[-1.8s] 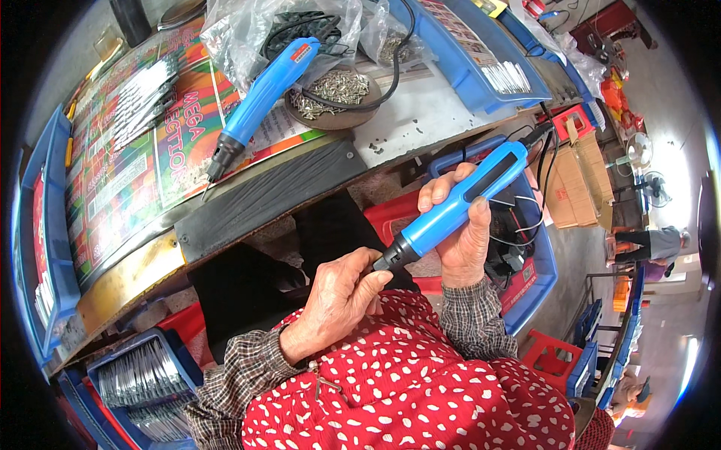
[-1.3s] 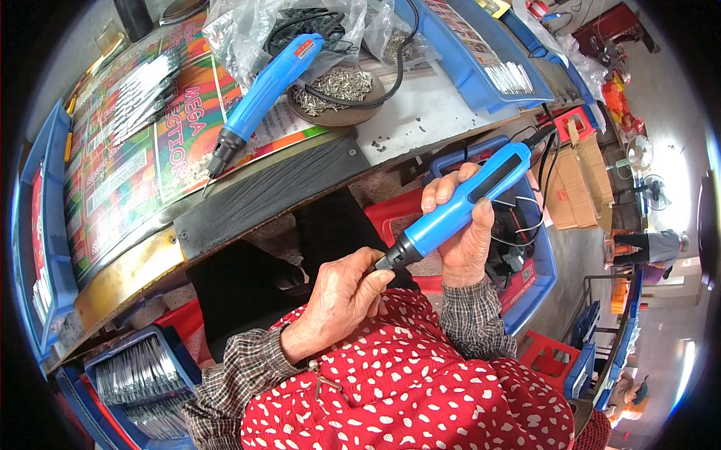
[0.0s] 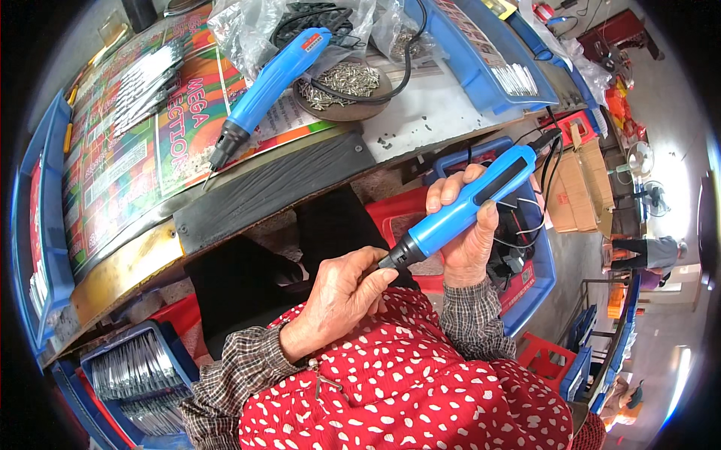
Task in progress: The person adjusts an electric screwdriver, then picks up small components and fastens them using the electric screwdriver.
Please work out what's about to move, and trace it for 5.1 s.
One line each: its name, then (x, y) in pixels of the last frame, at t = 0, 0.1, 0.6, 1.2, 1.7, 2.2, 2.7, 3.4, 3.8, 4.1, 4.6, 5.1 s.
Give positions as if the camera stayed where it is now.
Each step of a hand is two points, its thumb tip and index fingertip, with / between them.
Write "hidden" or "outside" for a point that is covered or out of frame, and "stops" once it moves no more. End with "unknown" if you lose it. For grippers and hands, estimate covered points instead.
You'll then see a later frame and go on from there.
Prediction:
blue electric screwdriver: (464, 208) (464, 208) (464, 209) (462, 201) (456, 192) (473, 197) (476, 204) (485, 205) (551, 210) (564, 204) (584, 193) (596, 196)
left hand: (393, 269)/(389, 267) (393, 269)/(388, 264) (389, 271)/(391, 269) (390, 267)/(387, 262) (376, 253)/(375, 262) (386, 259)/(387, 263) (391, 266)/(391, 273) (383, 261)/(386, 260) (381, 266)/(385, 263) (381, 268)/(383, 268) (375, 268)/(376, 267) (381, 268)/(382, 267)
right hand: (495, 208)/(467, 176) (494, 208)/(469, 174) (493, 210)/(467, 175) (493, 203)/(467, 169) (473, 198)/(461, 179) (488, 206)/(477, 182) (491, 217)/(477, 187) (503, 210)/(492, 187) (571, 198)/(551, 177) (582, 187)/(566, 182) (602, 178)/(586, 174) (609, 176)/(597, 175)

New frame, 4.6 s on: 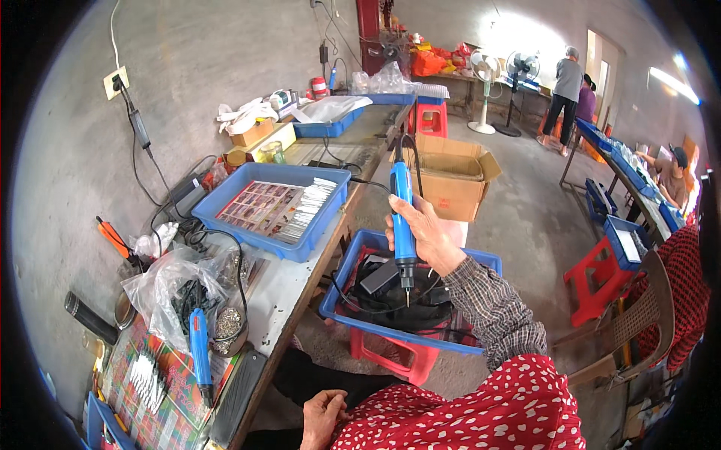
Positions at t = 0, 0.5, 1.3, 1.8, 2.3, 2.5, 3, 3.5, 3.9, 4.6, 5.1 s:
blue electric screwdriver: (402, 218) (413, 206) (417, 211) (403, 177) (370, 149) (355, 146) (341, 160) (333, 163) (327, 160) hidden hidden
right hand: (393, 198)/(395, 202) (398, 186)/(401, 190) (409, 180)/(409, 185) (387, 156)/(398, 162) (350, 142)/(365, 137) (338, 145)/(351, 130) (333, 169)/(333, 151) (338, 171)/(332, 153) (333, 168)/(328, 148) (331, 162)/(332, 153) (276, 229)/(270, 217)

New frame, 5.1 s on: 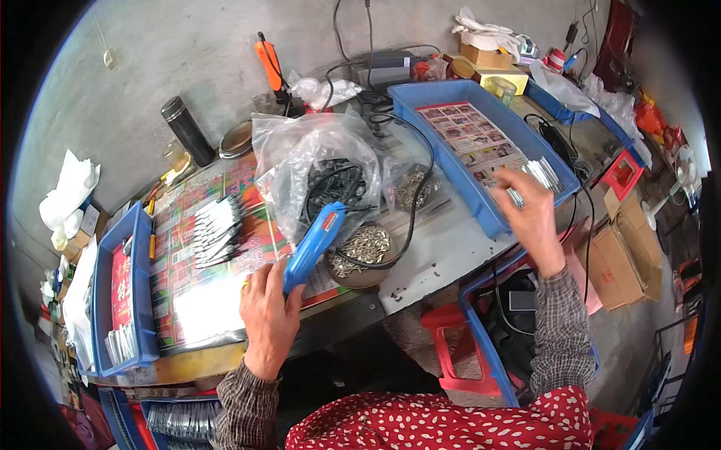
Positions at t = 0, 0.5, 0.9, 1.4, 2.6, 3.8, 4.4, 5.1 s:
blue electric screwdriver: (309, 250) (314, 241) (310, 260) (327, 282) (372, 289) (373, 253) (368, 228) (361, 222)
thin metal component with black tip: hidden hidden hidden hidden (227, 249) (233, 234) (231, 276) (263, 296)
left hand: (294, 287)/(282, 262) (305, 276)/(287, 256) (299, 302)/(285, 283) (316, 331)/(293, 305) (227, 255)/(222, 245) (235, 240)/(227, 238) (242, 276)/(243, 267) (271, 297)/(268, 285)
right hand: (497, 188)/(500, 171) (367, 284)/(367, 264) (364, 237)/(364, 224) (363, 249)/(363, 237) (329, 321)/(336, 284) (317, 272)/(332, 238) (313, 231)/(328, 208) (311, 223)/(322, 209)

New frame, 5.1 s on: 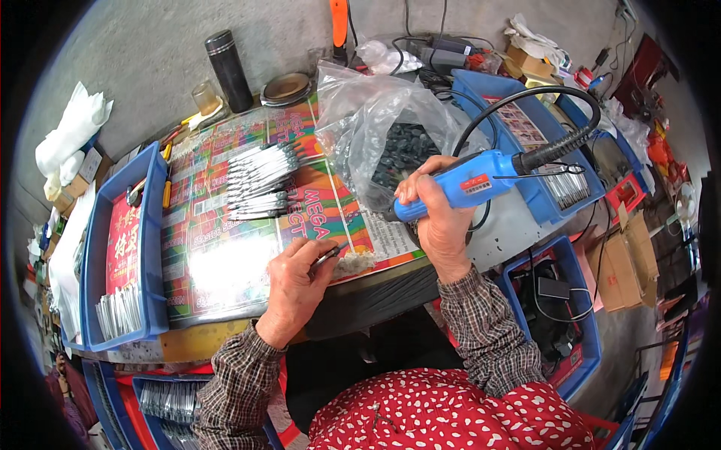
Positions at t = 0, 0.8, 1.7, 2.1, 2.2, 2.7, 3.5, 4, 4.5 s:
blue electric screwdriver: (454, 188) (486, 226) (488, 237) (489, 241) (494, 240) (497, 247) (501, 249) stops
thin metal component with black tip: (321, 259) (351, 281) (343, 283) (338, 285) (340, 284) (346, 284) (342, 287) hidden hidden
left hand: (331, 260)/(331, 246) (349, 287)/(349, 281) (343, 286)/(354, 269) stops
right hand: (413, 179)/(425, 166) (516, 222)/(465, 202) (505, 242)/(465, 208) (506, 243)/(468, 212) (521, 240)/(473, 216) (513, 249)/(475, 217) (518, 250)/(478, 218) (524, 253)/(482, 220) (522, 256)/(482, 223)

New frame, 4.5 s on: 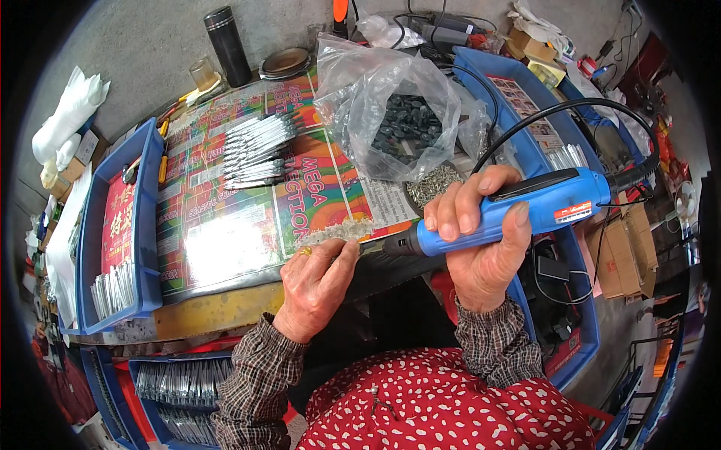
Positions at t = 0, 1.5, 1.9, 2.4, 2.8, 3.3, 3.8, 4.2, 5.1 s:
blue electric screwdriver: (510, 213) (508, 224) (505, 227) (472, 225) (455, 222) (428, 218) (408, 222) (486, 232) (444, 294)
thin metal component with black tip: hidden (349, 257) (328, 271) (317, 282) (316, 280) (324, 286) (321, 295) (347, 306) (342, 311)
left hand: (343, 257)/(354, 241) (342, 257)/(348, 242) (335, 269)/(334, 257) (318, 287)/(318, 277) (318, 281)/(323, 280) (326, 290)/(331, 290) (319, 294)/(323, 290) (348, 306)/(349, 294) (345, 309)/(350, 307)
right hand: (529, 214)/(487, 183) (506, 228)/(480, 194) (504, 237)/(471, 198) (405, 242)/(419, 210) (397, 243)/(412, 215) (378, 247)/(393, 223) (364, 262)/(377, 232) (408, 254)/(419, 222) (395, 337)/(389, 263)

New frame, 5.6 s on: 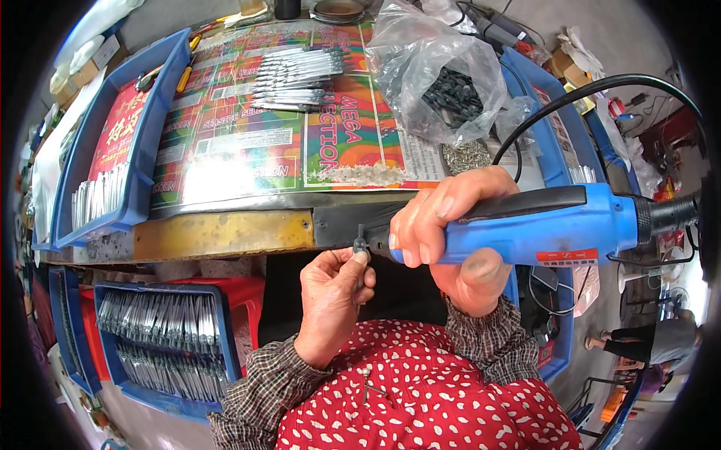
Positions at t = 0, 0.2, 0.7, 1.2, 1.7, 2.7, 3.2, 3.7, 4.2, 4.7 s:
blue electric screwdriver: (507, 228) (501, 227) (494, 220) (487, 217) (482, 226) (482, 237) (473, 216) (520, 238) (532, 202) (524, 192)
thin metal component with black tip: (360, 250) (360, 250) (363, 250) (363, 250) (363, 249) (364, 249) (365, 247) (362, 261) (256, 182) (266, 133)
left hand: (361, 252)/(363, 255) (362, 252)/(365, 255) (364, 253)/(366, 254) (366, 254)/(365, 256) (368, 253)/(366, 254) (366, 251)/(366, 254) (366, 251)/(368, 254) (365, 264)/(369, 258) (250, 191)/(247, 186) (264, 138)/(268, 125)
right hand: (486, 270)/(443, 196) (482, 269)/(438, 195) (468, 261)/(433, 195) (414, 274)/(412, 205) (411, 267)/(410, 206) (413, 292)/(406, 213) (388, 277)/(390, 201) (490, 302)/(447, 209) (500, 229)/(482, 175) (478, 204)/(473, 168)

